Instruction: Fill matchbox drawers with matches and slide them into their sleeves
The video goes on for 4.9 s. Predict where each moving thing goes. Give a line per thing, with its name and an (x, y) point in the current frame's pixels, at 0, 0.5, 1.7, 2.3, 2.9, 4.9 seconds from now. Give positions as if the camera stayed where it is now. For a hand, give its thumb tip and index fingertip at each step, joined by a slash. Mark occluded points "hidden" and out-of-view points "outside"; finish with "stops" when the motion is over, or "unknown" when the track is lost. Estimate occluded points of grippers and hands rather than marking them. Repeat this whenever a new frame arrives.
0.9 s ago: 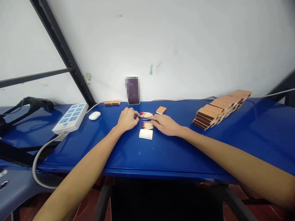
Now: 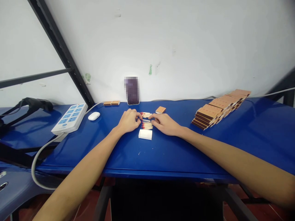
right hand: (153, 121)/(148, 120) (153, 121)/(148, 119) (151, 122)/(145, 118) (152, 122)/(147, 121) (153, 122)/(147, 121) (147, 130)/(147, 125)

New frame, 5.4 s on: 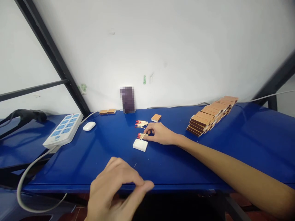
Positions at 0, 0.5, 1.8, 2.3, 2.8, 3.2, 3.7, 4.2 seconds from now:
bunch of red-tipped matches: (143, 136) (143, 136) (145, 131) (145, 131) (145, 130) (142, 140) (143, 143) (143, 144)
left hand: (142, 178)/(141, 187) (131, 164)/(134, 172) (145, 132)/(142, 134) (144, 133)/(141, 135) (142, 134)/(140, 136) (141, 143)/(135, 145) (142, 147)/(140, 144) (144, 142)/(141, 142)
right hand: (143, 138)/(145, 136) (144, 139)/(142, 133) (146, 133)/(143, 134) (147, 133)/(143, 133) (146, 131)/(143, 131) (143, 143)/(142, 142) (144, 144)/(144, 147) (147, 143)/(140, 144)

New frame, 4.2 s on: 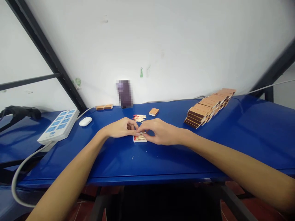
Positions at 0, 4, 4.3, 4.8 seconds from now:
white matchbox drawer: (140, 138) (146, 123) (143, 127) (140, 131)
bunch of red-tipped matches: (140, 137) (147, 123) (143, 127) (140, 130)
left hand: (141, 135)/(138, 135) (203, 212)/(235, 220) (134, 111)/(126, 119) (140, 137)/(142, 126)
right hand: (144, 135)/(137, 137) (146, 129)/(144, 124) (145, 132)/(142, 126) (142, 134)/(144, 133)

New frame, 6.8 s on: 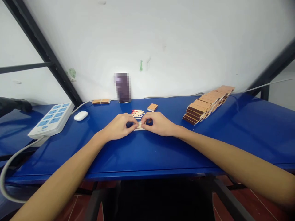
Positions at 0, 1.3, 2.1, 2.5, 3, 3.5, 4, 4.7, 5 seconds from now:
left hand: (138, 125)/(139, 127) (129, 118)/(132, 117) (134, 118)/(134, 119) (134, 118)/(133, 117) (134, 118)/(133, 118) (134, 119)/(135, 116) (135, 120)/(135, 121) (135, 120)/(134, 121) (134, 119)/(135, 116)
right hand: (144, 125)/(143, 128) (147, 119)/(143, 119) (147, 119)/(141, 117) (146, 119)/(139, 118) (146, 119)/(140, 121) (146, 119)/(140, 118) (146, 119)/(139, 120) (147, 120)/(139, 120) (147, 119)/(141, 116)

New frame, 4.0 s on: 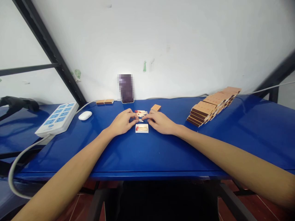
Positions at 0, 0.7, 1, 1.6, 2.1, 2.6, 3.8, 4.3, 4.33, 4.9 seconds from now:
left hand: (138, 120)/(138, 122) (138, 120)/(137, 122) (137, 120)/(138, 116) (138, 120)/(135, 115) (138, 121)/(136, 117) (137, 121)/(135, 117) (137, 121)/(135, 118) (138, 121)/(137, 115) stops

